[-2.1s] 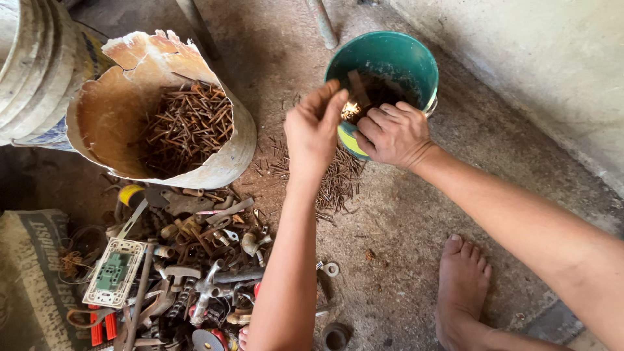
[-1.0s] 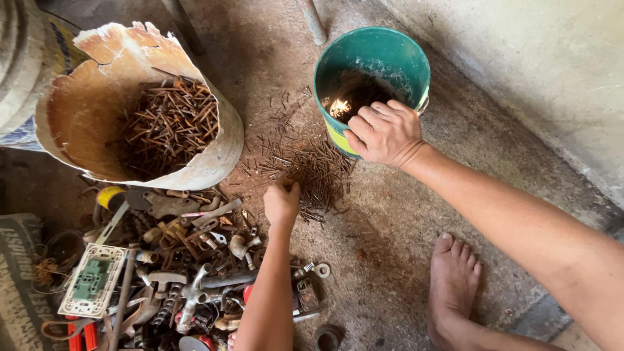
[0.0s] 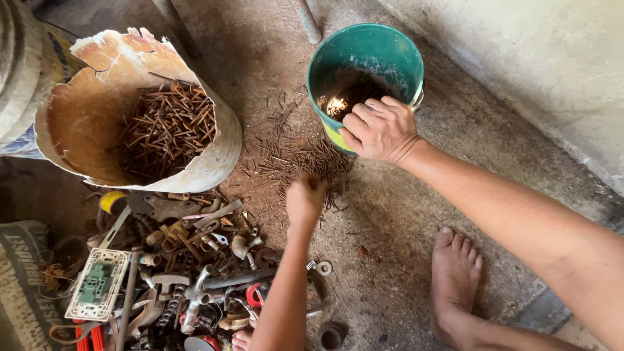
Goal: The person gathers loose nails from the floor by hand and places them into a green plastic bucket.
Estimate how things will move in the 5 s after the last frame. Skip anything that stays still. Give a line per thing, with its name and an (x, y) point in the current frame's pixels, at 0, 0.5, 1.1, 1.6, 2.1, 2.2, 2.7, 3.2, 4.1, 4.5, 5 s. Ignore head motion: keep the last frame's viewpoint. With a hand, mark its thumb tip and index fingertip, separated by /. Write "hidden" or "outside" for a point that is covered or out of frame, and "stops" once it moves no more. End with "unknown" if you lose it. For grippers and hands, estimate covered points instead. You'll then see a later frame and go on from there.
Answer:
bent rusty metal piece: hidden hidden hidden hidden hidden hidden hidden (295, 209) (370, 74) hidden hidden
left hand: (323, 182)/(317, 182) (322, 200)/(319, 195) (323, 112)/(319, 102) (308, 192)/(316, 193) (312, 222)/(312, 215) (303, 217)/(306, 215) (284, 203)/(287, 201) (295, 219)/(299, 216) (328, 87)/(313, 75) (288, 189)/(287, 187) (288, 197)/(287, 197)

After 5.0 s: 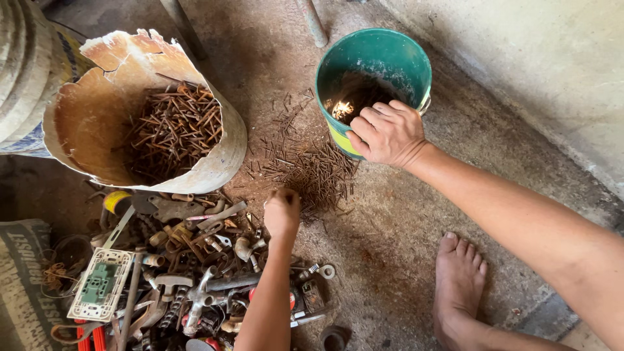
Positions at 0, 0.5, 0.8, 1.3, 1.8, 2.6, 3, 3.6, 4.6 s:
left hand: (294, 196)/(292, 196) (301, 134)/(304, 141) (286, 135)/(287, 137) (308, 235)/(284, 221) (312, 181)/(305, 171) (314, 190)/(312, 187) (304, 180)/(303, 178) (322, 185)/(321, 180) (344, 77)/(340, 62)

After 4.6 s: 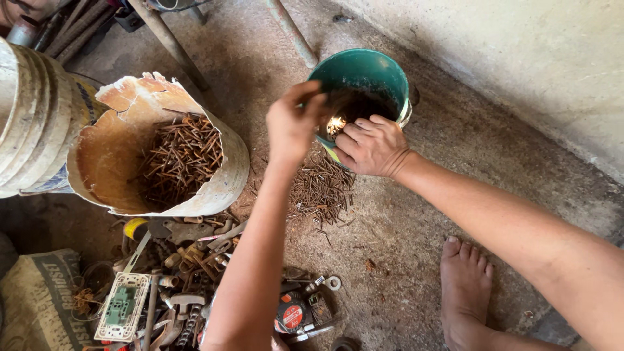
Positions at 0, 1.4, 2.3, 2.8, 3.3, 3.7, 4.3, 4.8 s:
small rusty metal scrap: hidden hidden hidden (268, 199) (344, 105) hidden hidden hidden
left hand: (320, 98)/(315, 85) (277, 155)/(280, 159) (281, 206)/(276, 204) (277, 196)/(273, 197) (307, 111)/(306, 109) (327, 173)/(323, 176) (311, 197)/(310, 196) (290, 170)/(289, 177)

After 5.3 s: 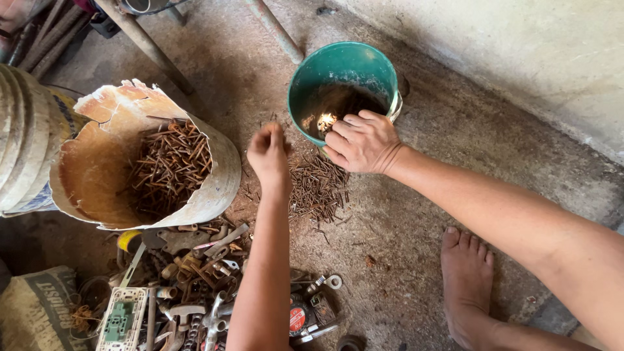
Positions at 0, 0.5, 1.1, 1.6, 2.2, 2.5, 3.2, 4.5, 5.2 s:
left hand: (280, 127)/(284, 128) (343, 187)/(328, 173) (298, 195)/(288, 183) (303, 193)/(300, 192) (270, 119)/(268, 114) (279, 140)/(277, 136) (306, 211)/(305, 209) (288, 104)/(291, 101) (262, 214)/(244, 191)

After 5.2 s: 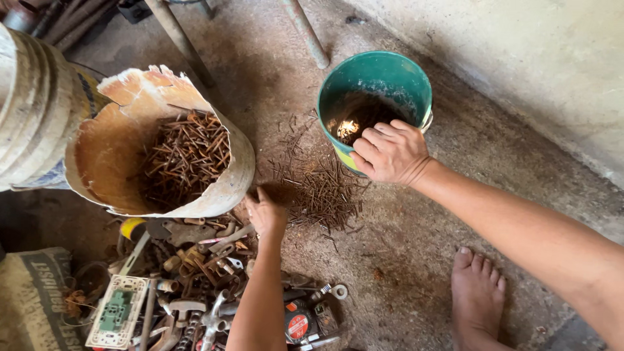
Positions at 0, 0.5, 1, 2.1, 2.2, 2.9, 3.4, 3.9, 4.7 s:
left hand: (274, 213)/(258, 187) (276, 202)/(266, 193) (280, 206)/(281, 206) (281, 204)/(270, 210) (281, 201)/(270, 208) (300, 134)/(298, 132) (284, 217)/(280, 209) (290, 220)/(286, 214) (288, 162)/(283, 152)

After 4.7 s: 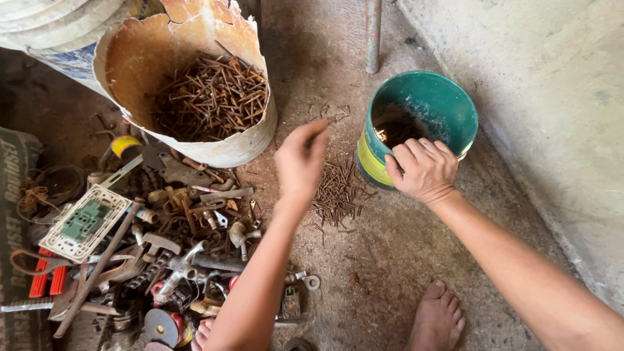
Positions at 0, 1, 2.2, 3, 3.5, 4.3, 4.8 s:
small bunch of rusty nails: hidden hidden hidden (339, 178) (373, 148) hidden hidden
left hand: (326, 136)/(324, 126) (247, 137)/(256, 122) (257, 128)/(256, 132) (259, 128)/(262, 131) stops
right hand: (388, 152)/(402, 158) (325, 195)/(328, 189) (363, 123)/(362, 123) (349, 180)/(343, 177) (355, 138)/(356, 140) (381, 213)/(371, 206) (377, 218)/(371, 212)

